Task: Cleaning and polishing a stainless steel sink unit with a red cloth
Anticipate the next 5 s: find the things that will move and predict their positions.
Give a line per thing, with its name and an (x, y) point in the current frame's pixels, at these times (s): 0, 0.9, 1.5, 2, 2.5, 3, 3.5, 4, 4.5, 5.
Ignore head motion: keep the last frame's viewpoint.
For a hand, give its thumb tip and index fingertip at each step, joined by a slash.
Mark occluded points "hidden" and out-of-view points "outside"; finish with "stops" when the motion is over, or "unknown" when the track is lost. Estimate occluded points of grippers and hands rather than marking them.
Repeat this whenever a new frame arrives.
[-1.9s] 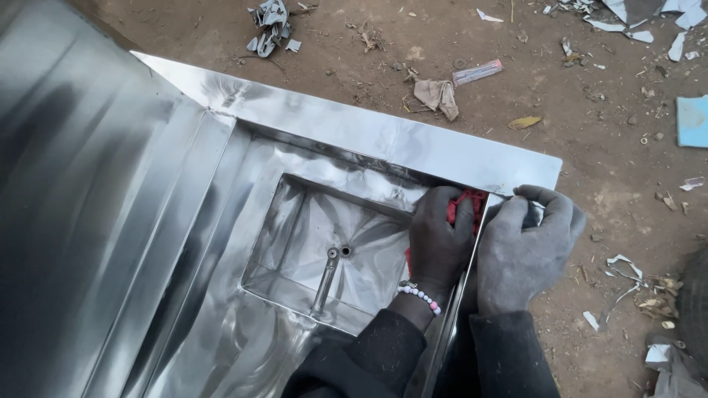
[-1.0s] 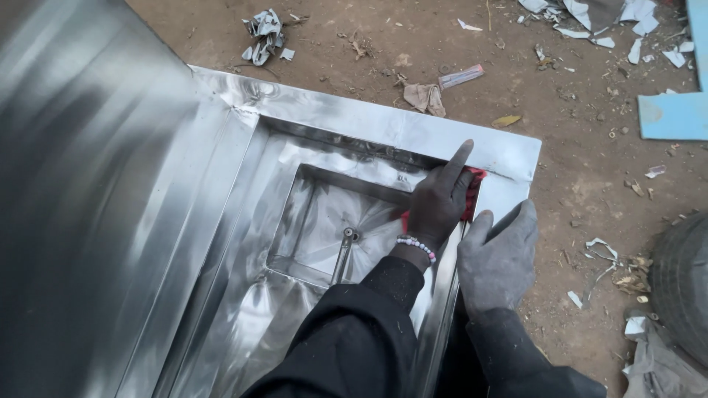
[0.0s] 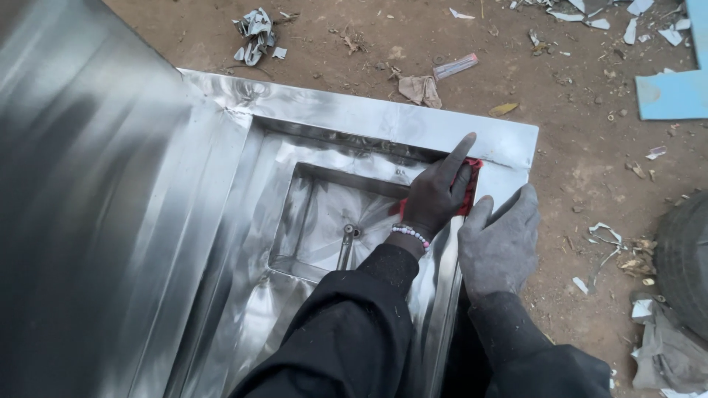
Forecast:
red cloth: (468, 185) (434, 198) (452, 250) (463, 198) (467, 194) (466, 191) (469, 189) (466, 189) (462, 189) (460, 189)
left hand: (469, 168)/(472, 138) (413, 177)/(414, 173) (451, 237)/(454, 229) (459, 186)/(447, 160) (467, 170)/(474, 140) (469, 168)/(474, 138) (471, 167)/(473, 135) (467, 167)/(471, 136) (461, 165)/(465, 133) (468, 172)/(458, 130)
right hand: (488, 202)/(530, 189) (455, 207)/(462, 206) (482, 205)/(482, 201) (501, 191)/(518, 184) (496, 190)/(503, 187) (492, 189)/(493, 189) (489, 189)/(489, 190) stops

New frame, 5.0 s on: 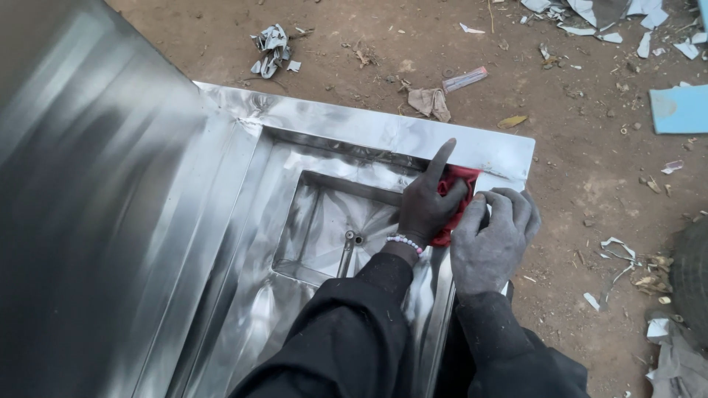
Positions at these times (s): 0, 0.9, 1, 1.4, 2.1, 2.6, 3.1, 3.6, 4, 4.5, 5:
red cloth: (457, 199) (460, 200) (475, 185) (500, 184) (470, 173) (503, 126) (465, 234) (477, 198) (397, 186) (442, 264) (404, 171)
left hand: (465, 182)/(454, 141) (471, 176)/(468, 173) (474, 157)/(473, 153) (504, 184)/(507, 177) (524, 161)/(523, 164) (496, 129)/(496, 134) (476, 212)/(478, 211) (469, 189)/(471, 195) (396, 179)/(392, 181) (440, 258)/(437, 251) (413, 184)/(403, 187)
right hand: (480, 198)/(481, 198) (478, 198)/(480, 199) (477, 201)/(483, 201) (517, 199)/(535, 189) (521, 194)/(535, 188) (517, 193)/(528, 188) (512, 204)/(527, 194) (478, 255)/(501, 238) (474, 252)/(499, 236) (470, 250)/(496, 234) (470, 248)/(497, 233)

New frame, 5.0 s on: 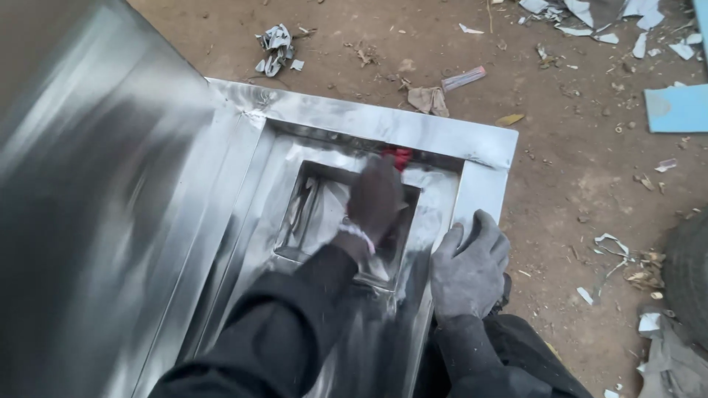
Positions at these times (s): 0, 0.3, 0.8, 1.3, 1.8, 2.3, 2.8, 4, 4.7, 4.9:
red cloth: (397, 160) (385, 167) (382, 180) (358, 159) (303, 154) (433, 202) (464, 168) (450, 176) (419, 314) (374, 252)
left hand: (406, 173)/(396, 176) (397, 191)/(400, 193) (388, 192)/(392, 183) (354, 173)/(359, 168) (305, 154)/(303, 153) (416, 197)/(418, 207) (448, 165)/(447, 180) (440, 170)/(442, 173) (413, 333)/(418, 312) (385, 280)/(387, 270)
right hand: (455, 228)/(480, 215) (457, 227)/(481, 214) (459, 226)/(483, 212) (458, 224)/(481, 211) (455, 221)/(480, 209) (458, 216)/(483, 204) (459, 216)/(483, 203) (462, 212)/(483, 201) stops

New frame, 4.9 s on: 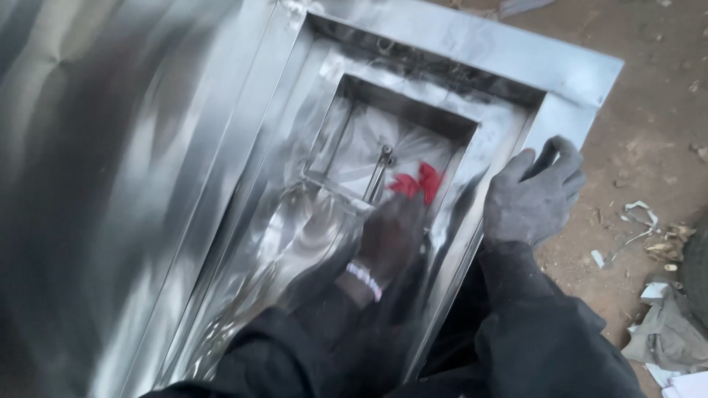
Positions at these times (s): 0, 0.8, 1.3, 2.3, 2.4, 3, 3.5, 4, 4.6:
red cloth: (418, 185) (451, 231) (443, 185) (507, 118) (507, 118) (344, 82) (314, 175) (265, 221) (343, 73)
left hand: (426, 215)/(430, 205) (437, 253)/(443, 249) (440, 213)/(450, 206) (494, 142)/(506, 128) (489, 136)/(501, 118) (333, 72)/(329, 70) (305, 182)/(298, 183) (242, 213)/(249, 208) (337, 75)/(328, 51)

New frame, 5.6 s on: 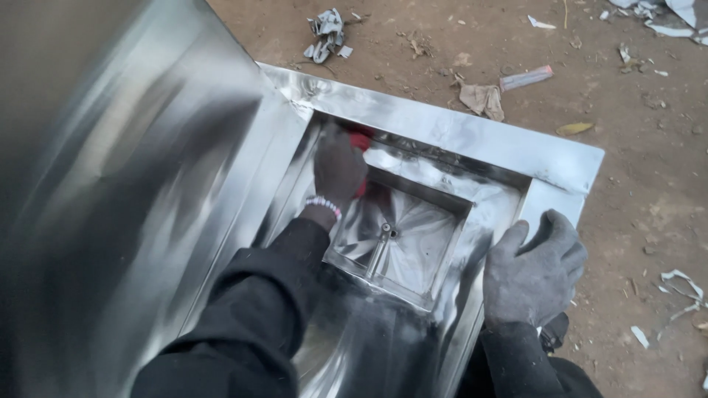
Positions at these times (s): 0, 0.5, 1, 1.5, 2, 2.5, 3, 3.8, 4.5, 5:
red cloth: (358, 153) (324, 152) (373, 110) (373, 150) (399, 156) (446, 254) (287, 211) (224, 355) (260, 205) (234, 250)
left hand: (356, 154)/(368, 153) (307, 123)/(306, 105) (375, 141)/(386, 110) (348, 117)/(360, 112) (436, 152)/(442, 162) (451, 253)/(455, 240) (303, 195)/(277, 162) (226, 334)/(217, 301) (257, 215)/(261, 182) (232, 262)/(234, 224)
right hand: (523, 227)/(555, 218) (527, 226)/(558, 217) (528, 224)/(559, 217) (529, 219)/(559, 212) (527, 215)/(558, 209) (447, 279)/(454, 247) (448, 294)/(458, 272) (458, 285)/(454, 277) (465, 287)/(460, 276) (471, 286)/(463, 274)

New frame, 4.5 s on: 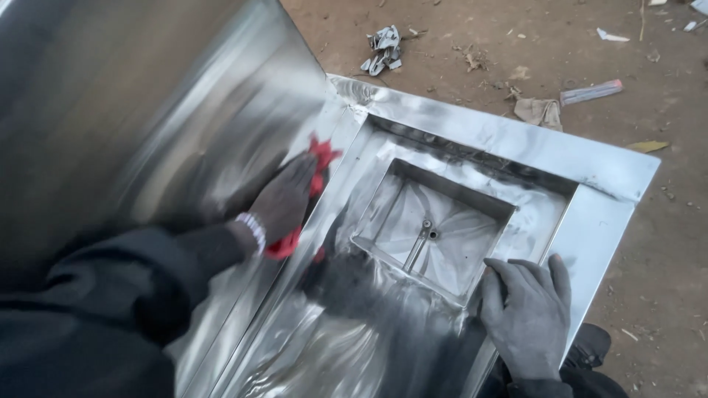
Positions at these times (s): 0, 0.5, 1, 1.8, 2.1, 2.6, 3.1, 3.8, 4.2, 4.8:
red cloth: (308, 193) (283, 230) (308, 169) (415, 331) (450, 282) (274, 188) (250, 89) (309, 107) (304, 86) (315, 95)
left hand: (304, 202)/(309, 174) (281, 240)/(285, 208) (315, 164)/(322, 138) (392, 278)/(425, 297) (318, 266)/(316, 214) (316, 258)/(318, 232) (317, 246)/(318, 228) (315, 235)/(316, 212) (320, 229)/(316, 207) (326, 230)/(318, 202)
right hand: (487, 274)/(484, 265) (493, 273)/(488, 262) (492, 274)/(488, 261) (414, 330)/(411, 292) (465, 261)/(458, 249) (285, 181)/(292, 179) (255, 111)/(273, 65) (317, 116)/(322, 87) (308, 96)/(316, 71) (321, 105)/(326, 78)

